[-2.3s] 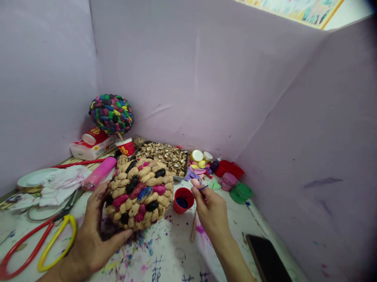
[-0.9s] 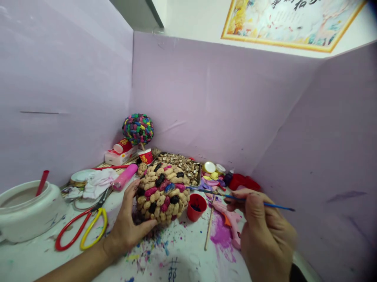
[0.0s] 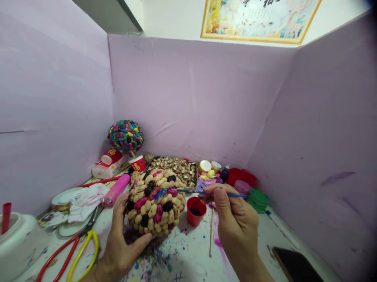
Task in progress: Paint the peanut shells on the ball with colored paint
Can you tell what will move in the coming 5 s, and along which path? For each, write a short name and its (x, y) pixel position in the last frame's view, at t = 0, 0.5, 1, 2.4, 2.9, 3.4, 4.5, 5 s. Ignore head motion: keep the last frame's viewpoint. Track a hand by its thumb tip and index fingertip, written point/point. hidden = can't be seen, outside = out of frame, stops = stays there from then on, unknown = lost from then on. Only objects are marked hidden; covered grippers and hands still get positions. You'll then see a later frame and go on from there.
blue paintbrush: (207, 193) (206, 194) (203, 200) (204, 203) (203, 205) (202, 210) (202, 208) (203, 213)
right hand: (215, 189)/(203, 194) (213, 190)/(202, 196) (208, 196)/(196, 202) (208, 199)/(198, 206) (206, 200)/(195, 206) (203, 206)/(193, 209) (204, 205)/(194, 208) (201, 211)/(192, 212)

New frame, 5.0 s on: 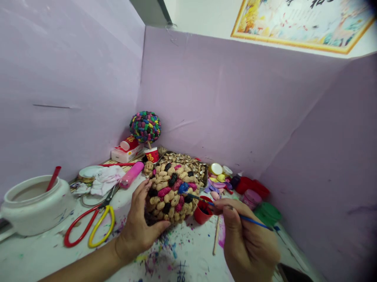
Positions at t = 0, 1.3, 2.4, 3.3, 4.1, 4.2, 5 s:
blue paintbrush: (227, 211) (228, 210) (252, 208) (236, 206) (240, 205) (241, 206) (236, 209)
left hand: (166, 215)/(151, 182) (165, 215)/(150, 182) (164, 222)/(152, 188) (159, 221)/(148, 188) (160, 220)/(148, 188) stops
right hand: (225, 209)/(216, 208) (228, 206)/(217, 208) (251, 205)/(239, 206) (243, 201)/(230, 204) (244, 200)/(230, 205) (245, 200)/(231, 205) (236, 205)/(223, 207)

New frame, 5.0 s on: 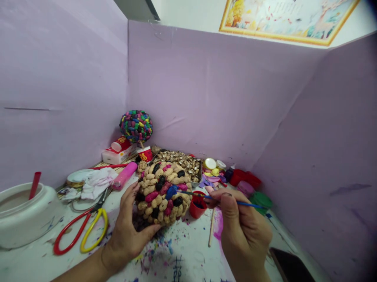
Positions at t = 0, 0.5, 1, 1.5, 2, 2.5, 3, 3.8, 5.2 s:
partly painted peanut shell ball: (164, 193) (160, 190) (156, 186) stops
blue paintbrush: (223, 200) (233, 185) (211, 193) (209, 194) (227, 188) (216, 196) (206, 196) (200, 198) (201, 200)
left hand: (156, 217)/(138, 185) (154, 213)/(135, 182) (149, 201)/(131, 174) (144, 193)/(133, 170) (145, 196)/(133, 172) (146, 199)/(132, 174) stops
right hand: (222, 196)/(210, 200) (237, 177)/(228, 185) (208, 188)/(209, 201) (206, 189)/(207, 201) (225, 180)/(223, 188) (217, 193)/(209, 193) (207, 195)/(197, 194) (205, 195)/(197, 197) (201, 198)/(192, 200)

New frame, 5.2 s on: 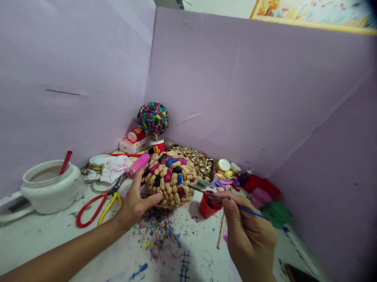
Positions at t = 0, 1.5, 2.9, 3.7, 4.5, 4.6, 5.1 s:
blue paintbrush: (224, 201) (225, 202) (222, 189) (220, 191) (222, 193) (222, 191) (222, 195)
right hand: (224, 198)/(214, 198) (225, 200)/(215, 198) (230, 187)/(219, 188) (230, 185)/(218, 189) (232, 188)/(218, 193) (231, 188)/(218, 191) (228, 191)/(216, 199)

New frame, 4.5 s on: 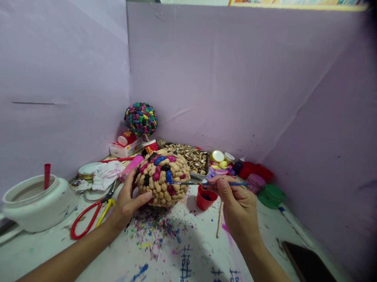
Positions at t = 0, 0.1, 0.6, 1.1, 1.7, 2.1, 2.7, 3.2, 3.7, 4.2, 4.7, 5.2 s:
blue paintbrush: (210, 184) (209, 182) (209, 187) (212, 196) (212, 197) (211, 202) (211, 208) (210, 202) (213, 201) (216, 199) (212, 198) (210, 196)
right hand: (218, 178)/(207, 184) (217, 178)/(206, 183) (214, 181)/(204, 191) (210, 194)/(200, 195) (213, 197)/(203, 199) (210, 200)/(200, 202) (208, 204)/(197, 205) (208, 200)/(198, 200) (212, 199)/(201, 199) (215, 197)/(204, 199) (210, 197)/(200, 194) (209, 195)/(200, 194)

